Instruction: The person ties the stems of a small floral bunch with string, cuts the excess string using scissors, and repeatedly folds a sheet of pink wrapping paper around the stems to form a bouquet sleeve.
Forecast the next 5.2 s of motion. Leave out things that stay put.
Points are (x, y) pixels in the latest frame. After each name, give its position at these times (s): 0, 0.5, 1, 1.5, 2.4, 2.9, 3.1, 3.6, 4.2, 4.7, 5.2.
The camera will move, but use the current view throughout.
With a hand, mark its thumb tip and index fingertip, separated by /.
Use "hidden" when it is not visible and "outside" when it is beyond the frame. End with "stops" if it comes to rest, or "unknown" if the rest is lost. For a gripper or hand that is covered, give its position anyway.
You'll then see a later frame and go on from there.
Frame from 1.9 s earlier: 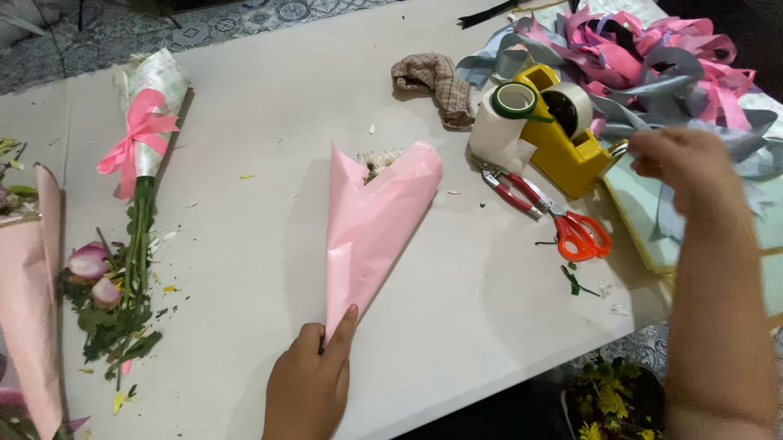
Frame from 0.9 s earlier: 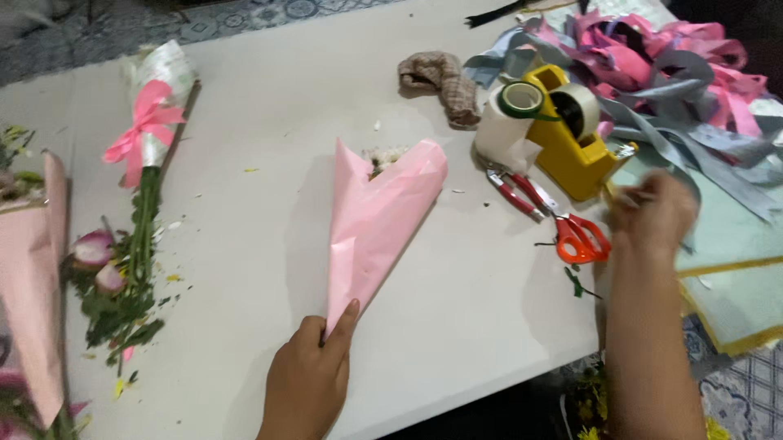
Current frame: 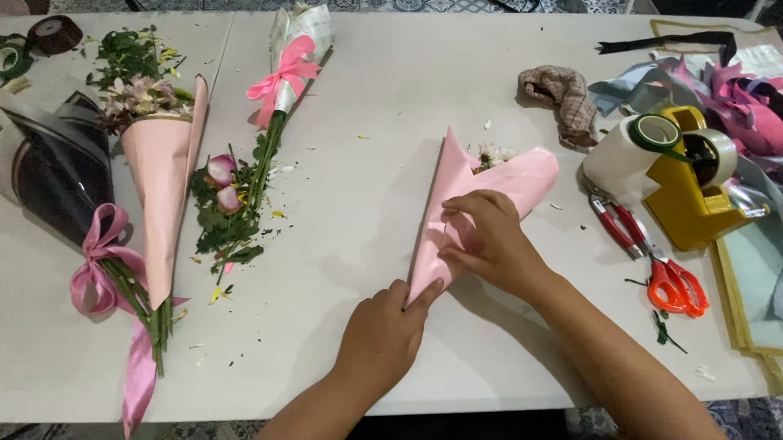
flower bouquet in pink paper cone: (465, 208) (463, 210) (465, 210) (467, 210) (465, 213) (465, 212) (470, 211) (474, 223) (461, 233) (464, 229) (471, 228)
left hand: (408, 317)/(438, 282) (410, 318)/(439, 280) (405, 319)/(439, 282) (411, 321)/(439, 282) (398, 319)/(437, 283) (401, 319)/(436, 283) (401, 320)/(439, 281) (410, 318)/(409, 270) (355, 310)/(352, 287) (375, 307)/(354, 306) (405, 303)/(376, 293)
right hand: (442, 251)/(443, 208) (461, 251)/(462, 252) (444, 257)/(442, 262) (442, 257)/(447, 248) (438, 233)/(467, 211) (435, 233)/(459, 194) (436, 261)/(462, 210) (513, 202)/(529, 166) (530, 257)/(542, 248) (536, 246)/(544, 227) (456, 260)/(465, 257)

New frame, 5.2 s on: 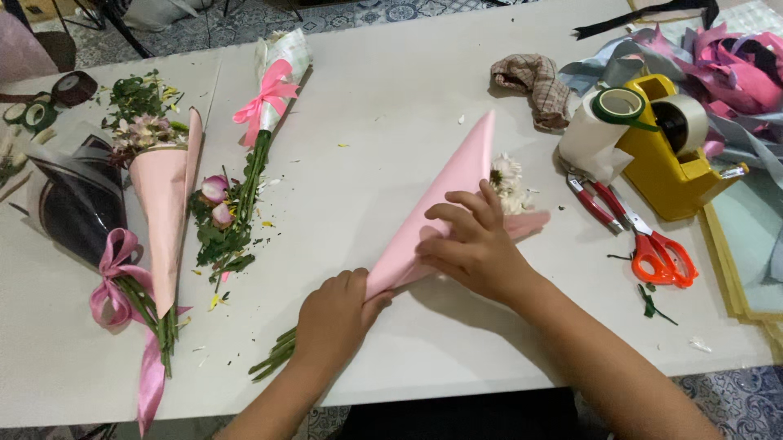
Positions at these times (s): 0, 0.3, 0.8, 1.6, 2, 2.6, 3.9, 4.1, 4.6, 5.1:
flower bouquet in pink paper cone: (440, 220) (432, 218) (426, 90) (445, 170) (445, 189) (440, 199) (420, 206) stops
left hand: (389, 298)/(362, 292) (383, 291)/(361, 299) (339, 230)/(332, 208) (369, 190)/(370, 152) (378, 160)/(382, 139) (368, 171)/(372, 164) (428, 279)/(412, 291) (427, 275)/(412, 293) (419, 276)/(410, 292) (419, 276)/(410, 292)
right hand: (422, 251)/(431, 247) (468, 217)/(487, 197) (673, 78)/(722, 6) (527, 184)/(518, 186) (499, 311)/(493, 258) (483, 222)/(487, 223) (445, 277)/(445, 279) (442, 272)/(449, 282) (452, 268)/(452, 277) (457, 258)/(458, 272)

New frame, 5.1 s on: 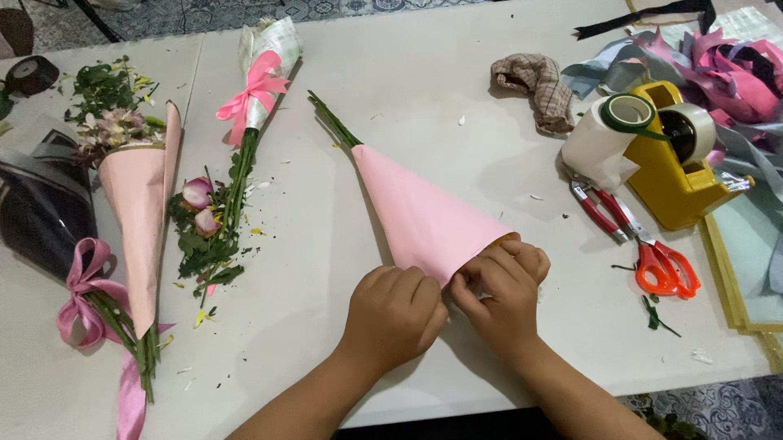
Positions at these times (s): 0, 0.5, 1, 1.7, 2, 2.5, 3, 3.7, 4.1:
dark green string scrap: (653, 315) (653, 315) (653, 315) (653, 315) (653, 315) (653, 315) (653, 315) (613, 312) hidden
left hand: (424, 292)/(416, 309) (420, 295)/(411, 309) (420, 298)/(412, 312) (443, 298)/(403, 304) (436, 292)/(403, 305) (437, 286)/(404, 303) stops
right hand: (462, 270)/(464, 286) (490, 250)/(490, 261) (597, 256)/(579, 252) (518, 343)/(506, 325) (710, 305)/(706, 293) (691, 364)/(678, 345) (701, 348)/(691, 335) (625, 324)/(618, 300) (636, 277)/(630, 278)

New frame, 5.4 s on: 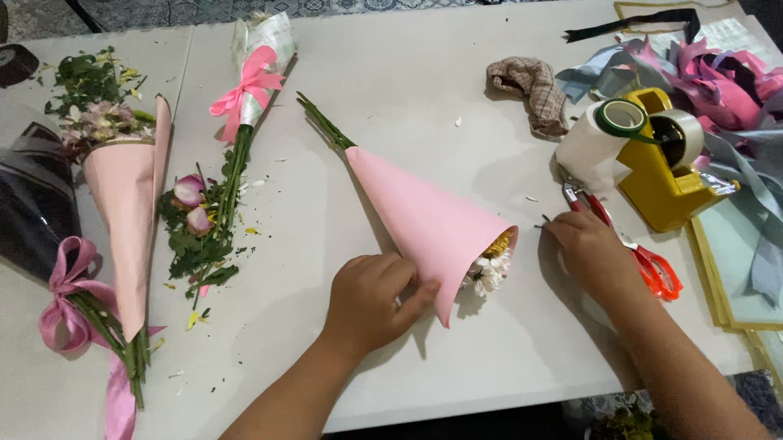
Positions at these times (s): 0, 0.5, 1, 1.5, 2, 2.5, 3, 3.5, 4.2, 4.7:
orange-handled scissors: (652, 268) (652, 268) (652, 268) (652, 268) (650, 265) (659, 248) stops
left hand: (440, 290)/(407, 292) (431, 277)/(400, 288) (428, 275)/(395, 291) (426, 277)/(393, 294) (427, 278)/(394, 299) (426, 278)/(396, 299) (426, 278)/(396, 298) (474, 349)/(497, 308) (349, 265)/(363, 257) (158, 201)/(154, 230)
right hand: (553, 237)/(549, 230) (519, 197)/(513, 196) (468, 134)/(451, 129) (572, 258)/(556, 250) (605, 281)/(594, 261) (644, 293)/(640, 281) (591, 289)/(585, 272) (506, 354)/(512, 345) (377, 313)/(351, 281) (517, 292)/(517, 284)

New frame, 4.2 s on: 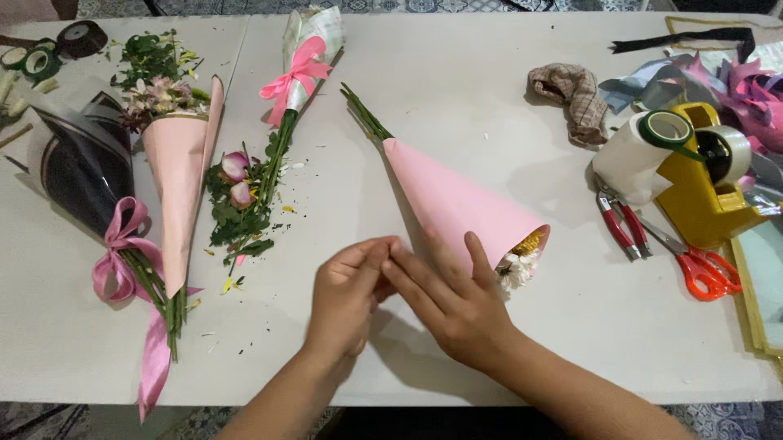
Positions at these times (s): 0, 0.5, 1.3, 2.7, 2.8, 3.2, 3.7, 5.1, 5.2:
flower bouquet in pink paper cone: (455, 210) (455, 210) (455, 210) (455, 210) (455, 210) (487, 223) outside (473, 229) (482, 246)
left hand: (384, 248)/(398, 242) (210, 172)/(204, 199) (211, 172)/(202, 158) (308, 150)/(331, 144) (333, 159)/(345, 137) (407, 139)/(432, 134) (436, 121)/(430, 94) (445, 316)/(427, 269) (449, 330)/(433, 280)
right hand: (412, 293)/(389, 260) (550, 290)/(551, 282) (635, 299)/(639, 284) (625, 296)/(624, 281) (623, 297)/(623, 281) (644, 298)/(646, 281) (627, 202)/(640, 142) (511, 233)/(523, 244) (528, 221)/(533, 227)

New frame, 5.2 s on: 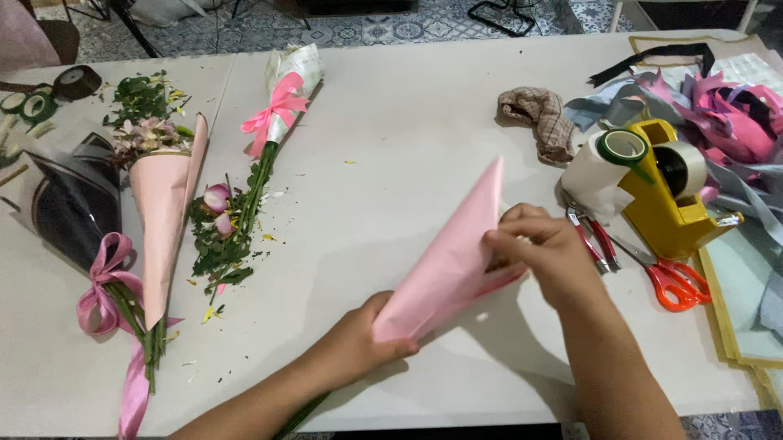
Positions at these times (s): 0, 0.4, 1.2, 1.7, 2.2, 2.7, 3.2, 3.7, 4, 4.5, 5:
flower bouquet in pink paper cone: (449, 265) (453, 272) (412, 257) (412, 271) (411, 249) (390, 252) (397, 255) (409, 280) (406, 306) (401, 317) (401, 313)
left hand: (416, 350)/(405, 300) (418, 357)/(409, 309) (381, 356)/(384, 302) (367, 361)/(376, 322) (380, 349)/(389, 322) (358, 322)/(354, 307) (374, 327)/(362, 298) (367, 364)/(364, 309) (337, 384)/(352, 318) (326, 381)/(347, 333) (344, 384)/(349, 302)
right hand: (489, 240)/(494, 245) (487, 242)/(499, 255) (470, 273)/(467, 227) (503, 275)/(505, 265) (386, 352)/(356, 313) (481, 230)/(495, 190) (464, 234)/(476, 207) (508, 224)/(497, 200) (480, 305)/(459, 229) (456, 318)/(426, 265) (471, 311)/(433, 276)

